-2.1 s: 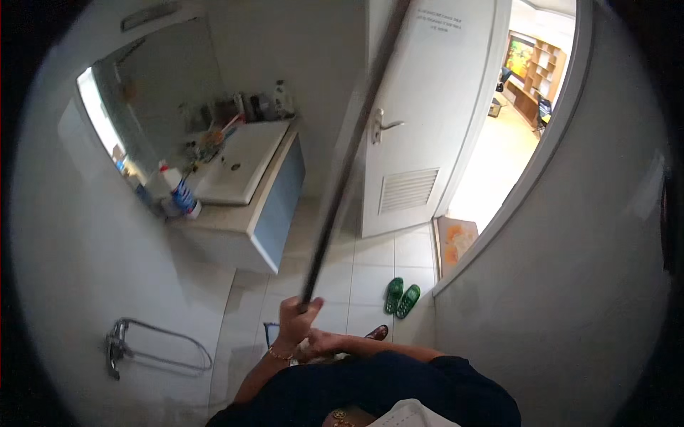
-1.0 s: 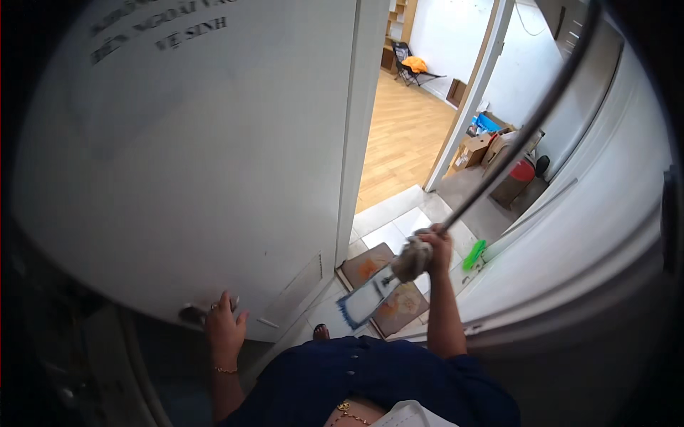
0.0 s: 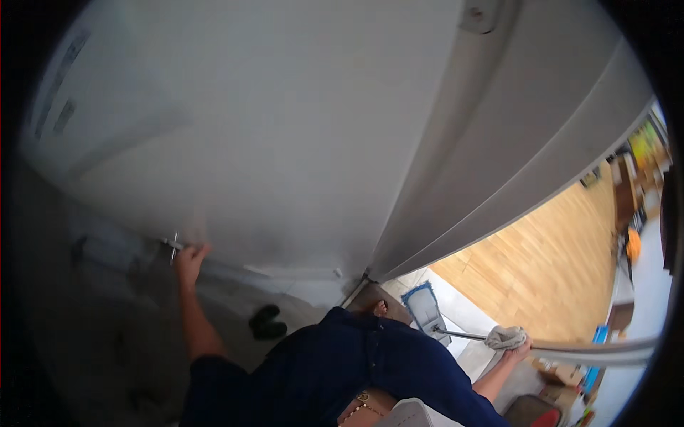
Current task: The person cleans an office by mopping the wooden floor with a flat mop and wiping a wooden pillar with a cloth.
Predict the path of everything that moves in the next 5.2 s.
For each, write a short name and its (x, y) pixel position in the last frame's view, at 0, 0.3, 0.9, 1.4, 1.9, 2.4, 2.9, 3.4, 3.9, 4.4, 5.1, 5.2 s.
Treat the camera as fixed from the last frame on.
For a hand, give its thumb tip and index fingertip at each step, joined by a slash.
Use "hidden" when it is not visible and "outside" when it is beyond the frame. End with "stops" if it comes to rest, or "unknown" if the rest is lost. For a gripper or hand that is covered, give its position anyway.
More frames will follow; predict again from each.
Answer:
flat mop with blue grip: (540, 350) (553, 388) (547, 301) (539, 289) (549, 290) (553, 274) (569, 266) (561, 243) (562, 232) (575, 234) (589, 251) (590, 249)
grey cleaning cloth: (506, 338) (518, 382) (510, 318) (505, 306) (515, 297) (524, 275) (556, 262) (552, 261) (523, 255) (535, 250) (563, 252) (565, 248)
white door with vent and sign: (256, 149) (206, 317) (178, 159) (206, 63) (208, 45) (552, 202) stops
left hand: (207, 245)/(199, 252) (196, 357)/(188, 365) (136, 292)/(129, 326) (113, 230)/(106, 265) (95, 232)/(88, 259) (248, 196)/(239, 189) (502, 210)/(496, 207) (641, 184)/(641, 186) (588, 178)/(588, 180) (604, 179)/(599, 180) (599, 213)/(604, 220) (593, 218)/(600, 222)
right hand: (522, 333)/(525, 334) (538, 373)/(534, 367) (526, 301)/(517, 300) (516, 290)/(513, 290) (531, 284)/(533, 284) (536, 266)/(538, 267) (561, 258)/(562, 260) (559, 257)/(560, 258) (530, 258)/(531, 259) (542, 258)/(540, 258) (568, 265)/(572, 274) (573, 251)/(577, 261)

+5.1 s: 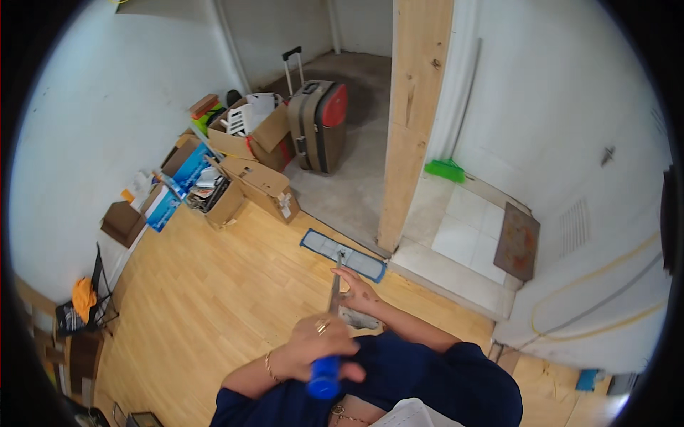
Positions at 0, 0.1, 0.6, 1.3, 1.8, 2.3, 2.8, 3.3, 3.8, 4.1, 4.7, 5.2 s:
flat mop with blue grip: (336, 290) (335, 293) (340, 332) (363, 413) outside outside (320, 379) (284, 352) (302, 422) (291, 410) (219, 295) (215, 329)
grey cleaning cloth: (360, 318) (357, 326) (336, 372) (342, 389) (404, 426) (403, 425) (328, 375) (281, 330) (316, 426) (300, 409) (222, 292) (226, 335)
left hand: (358, 380)/(356, 348) (360, 369)/(372, 341) (343, 372)/(356, 339) (365, 392)/(370, 390) outside outside (350, 398)/(354, 399) (307, 338)/(311, 337) outside outside (242, 291)/(245, 288) (237, 325)/(238, 322)
right hand: (338, 294)/(337, 271) (334, 317)/(334, 290) (353, 359)/(364, 351) outside outside outside outside outside outside outside (199, 346)/(206, 351) (199, 389)/(205, 394)

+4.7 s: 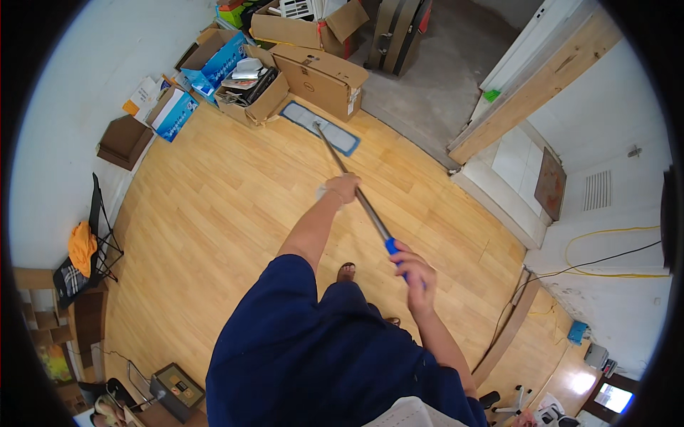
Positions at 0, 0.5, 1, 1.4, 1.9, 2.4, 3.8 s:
flat mop with blue grip: (359, 194) (370, 241) (464, 341) (507, 379) (501, 398) (480, 392) (342, 335)
grey cleaning cloth: (323, 193) (341, 248) (426, 326) (475, 368) (474, 386) (455, 384) (305, 293)
left hand: (354, 190)/(357, 187) (356, 234)/(358, 230) (441, 343)/(443, 340) (481, 382)/(483, 381) (473, 404)/(474, 404) (460, 403)/(462, 404) (333, 304)/(334, 299)
right hand: (411, 268)/(400, 274) (434, 331)/(423, 336) outside outside outside outside (361, 425)/(361, 426)

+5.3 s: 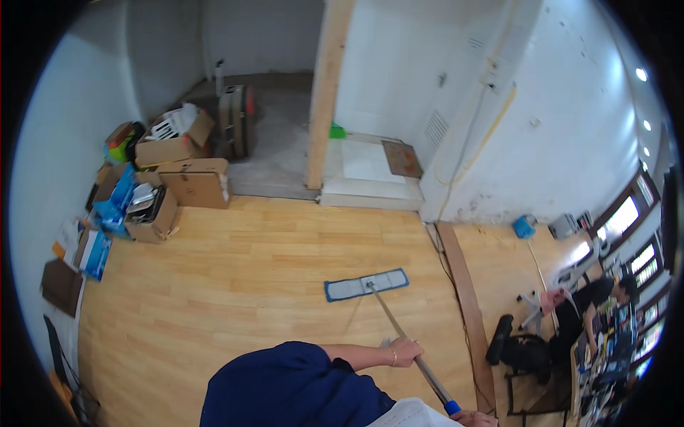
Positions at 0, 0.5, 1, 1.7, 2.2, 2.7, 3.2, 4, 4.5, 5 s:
flat mop with blue grip: (401, 333) (279, 314) (214, 303) (236, 277) (293, 284) (271, 280) (247, 240) (293, 183) (319, 172) (319, 172)
grey cleaning cloth: (387, 344) (262, 329) (186, 312) (237, 302) (280, 291) (249, 278) (190, 226) (252, 114) (298, 91) (320, 85)
left hand: (411, 359)/(414, 358) (287, 335)/(291, 333) (207, 308)/(209, 303) (244, 293)/(233, 266) (288, 282)/(284, 270) (255, 271)/(251, 272) (190, 211)/(197, 211) (255, 92)/(265, 96) (307, 75)/(314, 79) (314, 77)/(324, 74)
right hand: (469, 424)/outside (337, 411)/(332, 407) (220, 322)/(217, 327) (302, 268)/(297, 276) (398, 247)/(388, 264) (348, 255)/(342, 268) (302, 177)/(294, 190) (365, 95)/(356, 103) (327, 95)/(315, 103) (338, 87)/(340, 87)

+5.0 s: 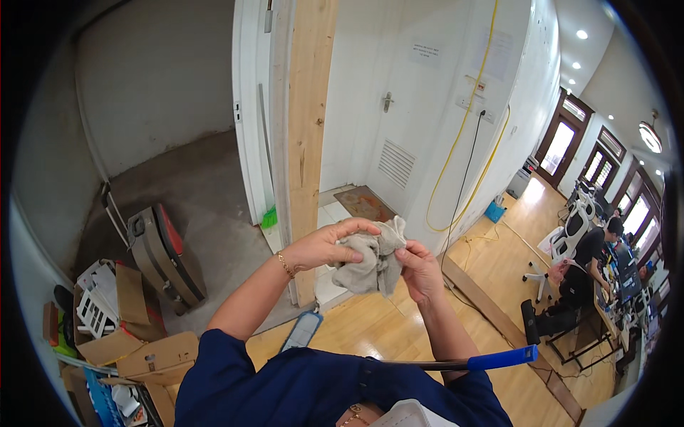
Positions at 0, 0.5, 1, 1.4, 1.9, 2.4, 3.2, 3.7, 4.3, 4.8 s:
flat mop with blue grip: (411, 365) (411, 365) (411, 365) (411, 365) (411, 365) (411, 365) (450, 327) (455, 316) (448, 313) (444, 317)
grey cleaning cloth: (370, 258) (359, 243) (350, 258) (320, 225) (327, 222) (288, 180) (283, 32) (264, 34) (268, 46) (263, 46)
left hand: (367, 259)/(379, 238) (340, 228)/(343, 224) (350, 215)/(346, 211) (318, 204)/(317, 201) (287, 208)/(288, 199) (264, 145)/(263, 135) outside outside outside outside
right hand: (399, 247)/(395, 239) (412, 223)/(413, 211) (364, 236)/(360, 230) (364, 195)/(361, 199) (354, 177)/(351, 181) (340, 190)/(335, 187) (521, 297)/(506, 275) (512, 285)/(499, 269) (512, 279)/(497, 259) (509, 283)/(493, 265)

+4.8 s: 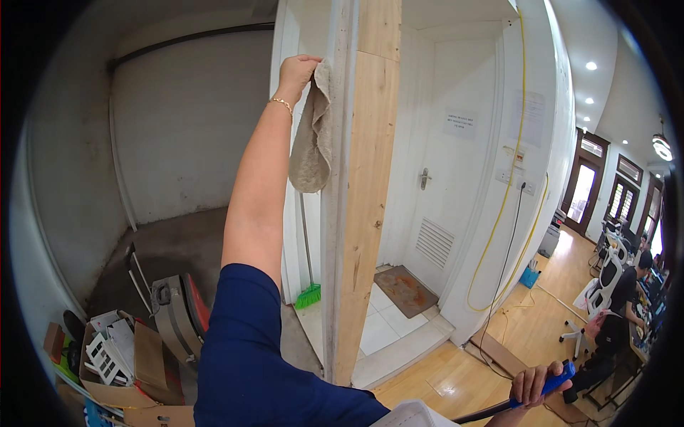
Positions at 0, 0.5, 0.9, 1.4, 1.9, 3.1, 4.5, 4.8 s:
flat mop with blue grip: (496, 409) (500, 413) (506, 409) (500, 401) (496, 399) outside hidden hidden
grey cleaning cloth: (312, 130) (308, 122) (287, 119) (315, 133) (313, 140) hidden hidden hidden
left hand: (320, 63)/(322, 58) (288, 55)/(286, 48) (270, 39)/(270, 34) (319, 61)/(322, 60) (321, 61)/(323, 62) (411, 400)/(417, 377) outside outside
right hand: (568, 380)/(557, 369) (571, 387)/(560, 376) (572, 391)/(561, 380) (569, 385)/(557, 374) (567, 387)/(556, 378) (582, 400)/(573, 398) unknown

